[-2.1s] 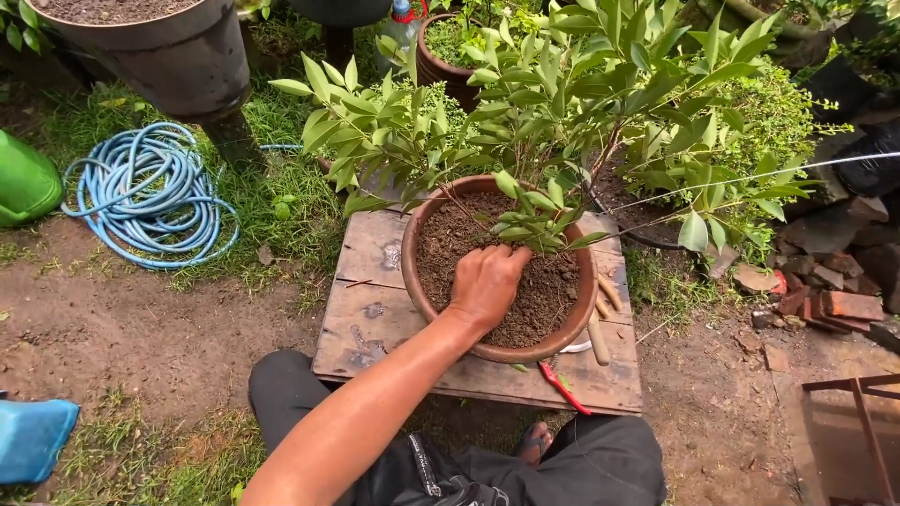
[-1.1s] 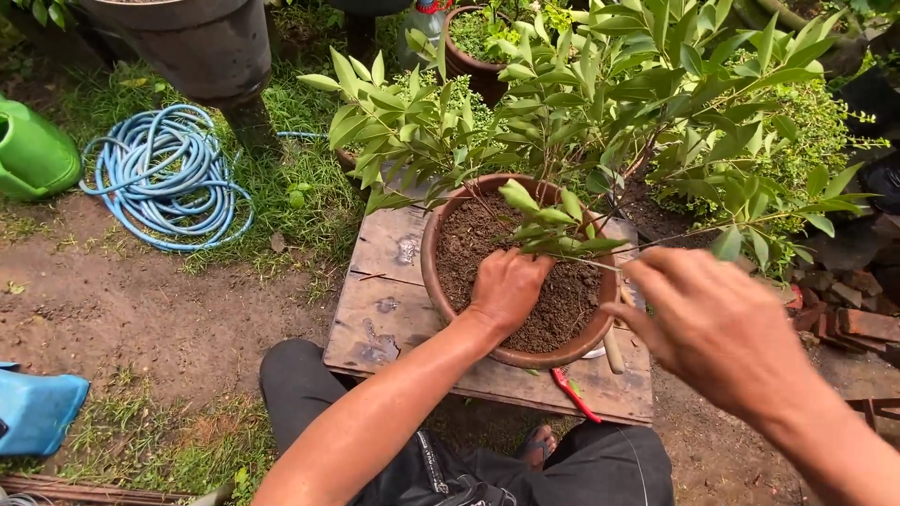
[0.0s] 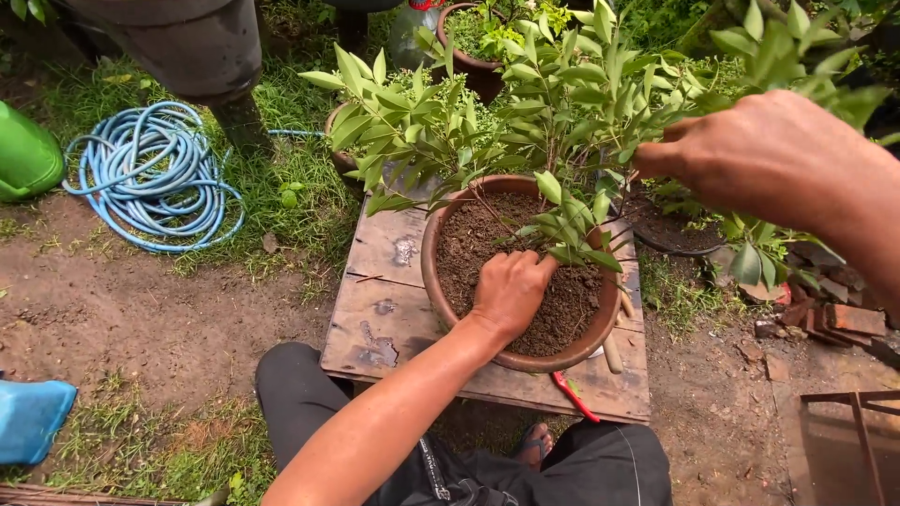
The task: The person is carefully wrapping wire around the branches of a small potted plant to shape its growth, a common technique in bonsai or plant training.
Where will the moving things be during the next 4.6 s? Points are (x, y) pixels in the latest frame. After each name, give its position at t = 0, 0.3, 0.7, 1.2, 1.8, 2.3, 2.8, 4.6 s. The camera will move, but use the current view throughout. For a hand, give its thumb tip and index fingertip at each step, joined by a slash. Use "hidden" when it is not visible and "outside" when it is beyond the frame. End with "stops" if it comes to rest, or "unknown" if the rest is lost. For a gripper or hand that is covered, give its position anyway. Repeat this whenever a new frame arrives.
thin silver wire: (629, 183) (651, 177) (638, 184) (635, 184) (637, 181) (635, 180) (638, 181) (689, 264)
left hand: (541, 267)/(555, 256) (541, 265)/(551, 261) (540, 267)/(547, 262) (599, 289)/(568, 260) (554, 299)/(555, 264) (541, 285)/(547, 255) (533, 283)/(545, 252) (542, 281)/(556, 250)
right hand: (709, 163)/(651, 156) (683, 186)/(664, 172) (679, 185)/(652, 172) (677, 174)/(649, 161) (674, 172)/(646, 161) (667, 168)/(646, 157) (672, 166)/(644, 162) (802, 234)/(776, 242)

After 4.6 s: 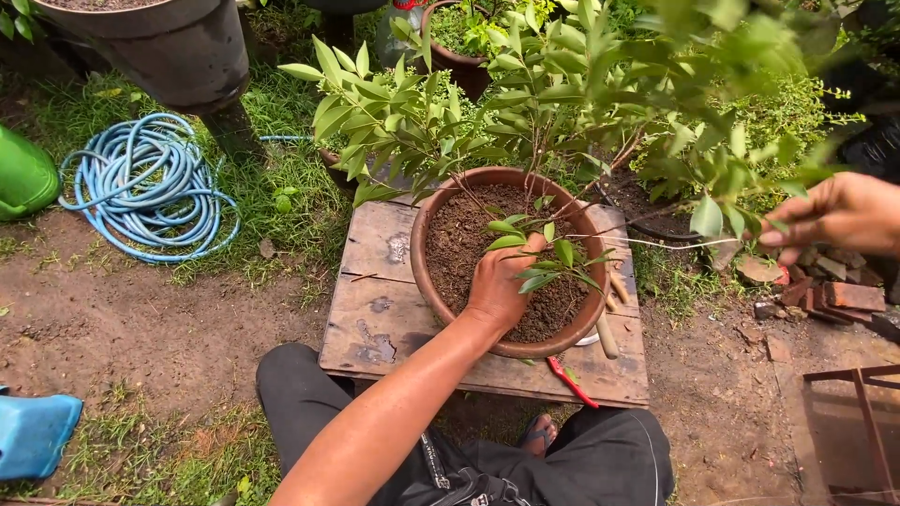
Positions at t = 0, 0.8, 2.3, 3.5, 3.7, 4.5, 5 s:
thin silver wire: (678, 247) (617, 279) (645, 289) (638, 299) (643, 314) (654, 330) (668, 233)
left hand: (534, 271)/(545, 240) (529, 276)/(533, 252) (529, 273)/(542, 257) (519, 272)/(520, 257) (524, 265)/(522, 259) stops
right hand: (788, 212)/(764, 221) (583, 279)/(578, 260) (555, 256)/(551, 264) (554, 253)/(554, 260) (556, 261)/(559, 275) (554, 307)/(551, 306) (527, 233)/(540, 237)

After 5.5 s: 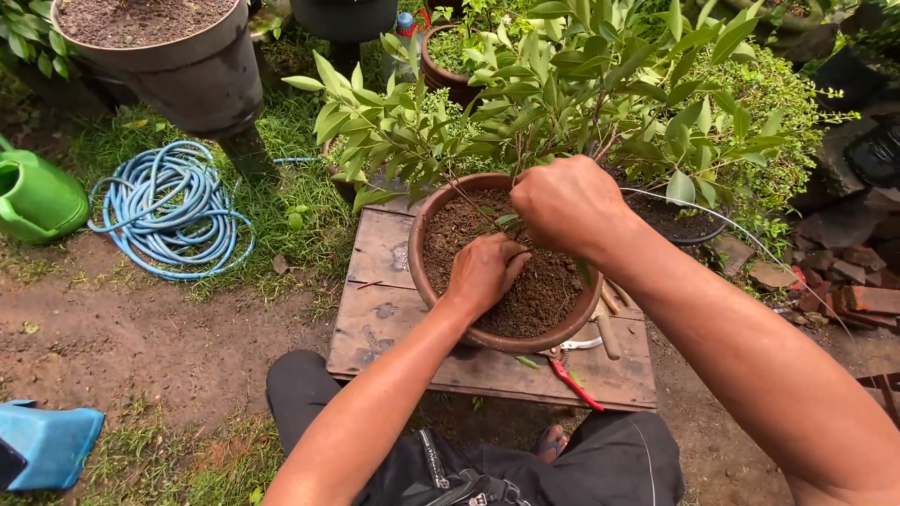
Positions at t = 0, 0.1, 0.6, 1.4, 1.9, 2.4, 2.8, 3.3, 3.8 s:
thin silver wire: (675, 201) (676, 198) (679, 195) (679, 209) (622, 126) (628, 125) (628, 132) (648, 171) (645, 159)
left hand: (524, 256)/(523, 254) (524, 257)/(523, 254) (524, 258)/(520, 239) (529, 259)/(532, 253) (541, 268)/(532, 253) (531, 267)/(532, 252) stops
right hand: (536, 199)/(547, 214) (542, 198)/(550, 211) (547, 193)/(552, 205) (549, 209)/(569, 209) (628, 111)/(629, 125) (667, 92)/(648, 102) (669, 112)/(668, 110) (707, 147)/(677, 157) (695, 143)/(676, 133)

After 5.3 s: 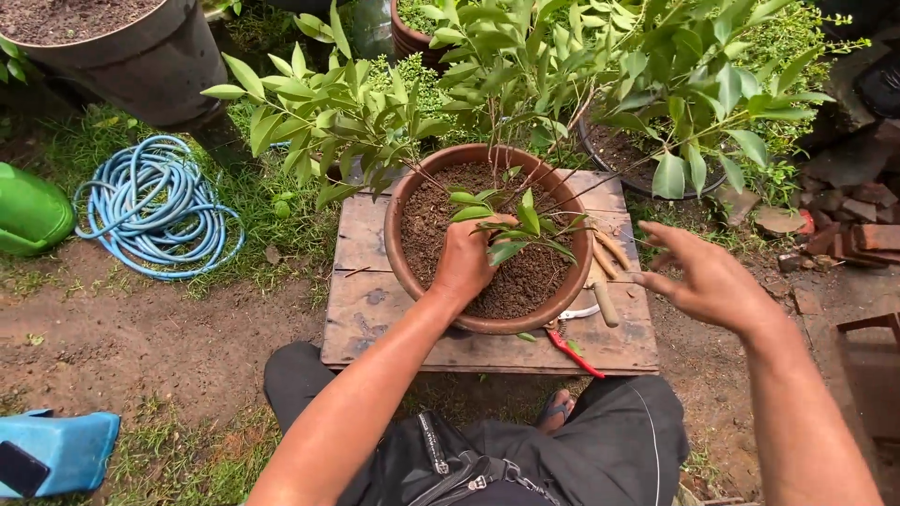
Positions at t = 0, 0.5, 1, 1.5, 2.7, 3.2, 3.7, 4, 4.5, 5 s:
thin silver wire: (619, 235) (612, 241) (619, 242) (613, 242) (599, 278) (596, 272) (626, 296) (635, 266) (668, 177) (662, 142)
left hand: (516, 244)/(513, 227) (506, 246)/(514, 224) (500, 251)/(502, 246) (503, 243)/(514, 218) (505, 229)/(509, 216) (502, 233)/(510, 223) stops
right hand: (640, 278)/(638, 229) (553, 255)/(543, 243) (541, 251)/(546, 249) (554, 243)/(558, 253) (535, 257)/(540, 261) (538, 264)/(538, 264) (544, 268)/(537, 261) (533, 259)/(529, 258) (515, 199)/(524, 215) (511, 185)/(529, 189)

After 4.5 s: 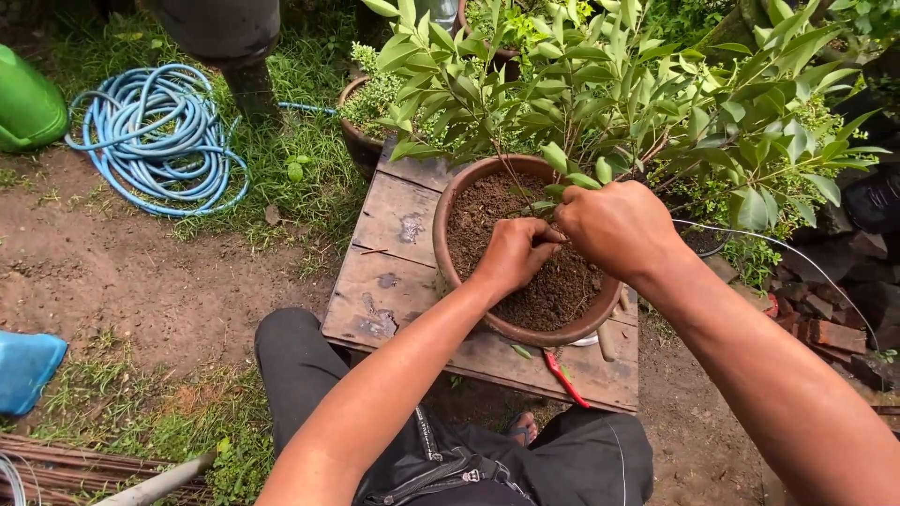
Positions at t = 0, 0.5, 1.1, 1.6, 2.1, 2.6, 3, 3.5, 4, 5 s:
thin silver wire: (731, 231) (734, 197) (729, 197) (771, 197) (634, 178) (648, 207) (665, 213) (679, 249) (676, 292) (638, 278)
left hand: (553, 249)/(558, 242) (552, 248)/(559, 242) (571, 242)/(572, 227) (569, 249)/(575, 230) (568, 250)/(574, 240) (563, 261)/(573, 246) (563, 268)/(569, 245) (560, 259)/(573, 239) (571, 248)/(575, 242) (572, 257)/(574, 235)
right hand: (582, 216)/(584, 233) (579, 202)/(595, 210) (578, 201)/(591, 206) (606, 209)/(600, 213) (655, 181)/(635, 179) (710, 183)/(667, 199) (734, 203)/(712, 202) (753, 247)/(749, 250) (697, 310)/(689, 297) (578, 299)/(569, 276)

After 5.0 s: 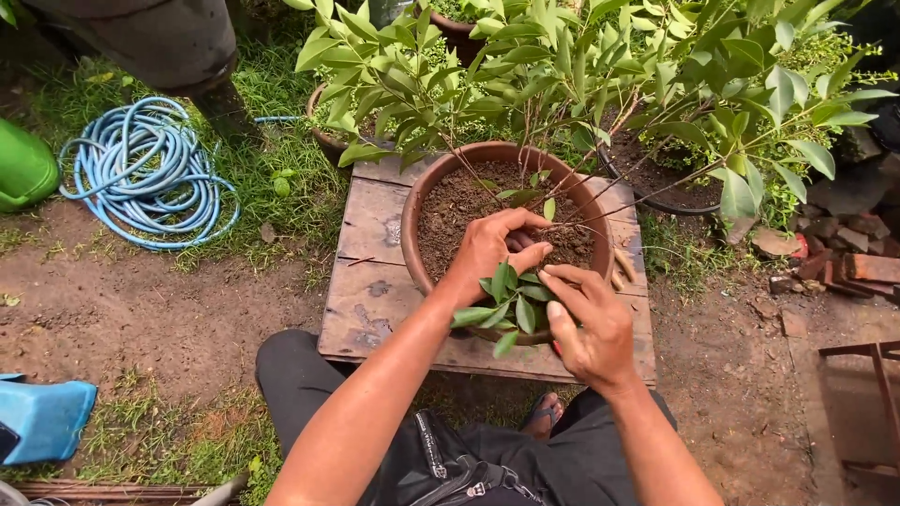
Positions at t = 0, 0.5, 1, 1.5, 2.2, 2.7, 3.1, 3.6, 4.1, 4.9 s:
thin silver wire: (619, 264) (653, 252) (687, 282) (688, 301) (717, 309) (719, 312) (721, 300) (722, 293) (712, 294) (690, 320)
right hand: (555, 297)/(543, 272) (573, 228)/(564, 224) (580, 247)/(573, 250) (573, 256)/(567, 258) (574, 262)/(567, 263) (566, 268)/(557, 267) (580, 279)/(553, 270) (580, 271)/(552, 248) (567, 277)/(548, 259) (513, 278)/(508, 264)

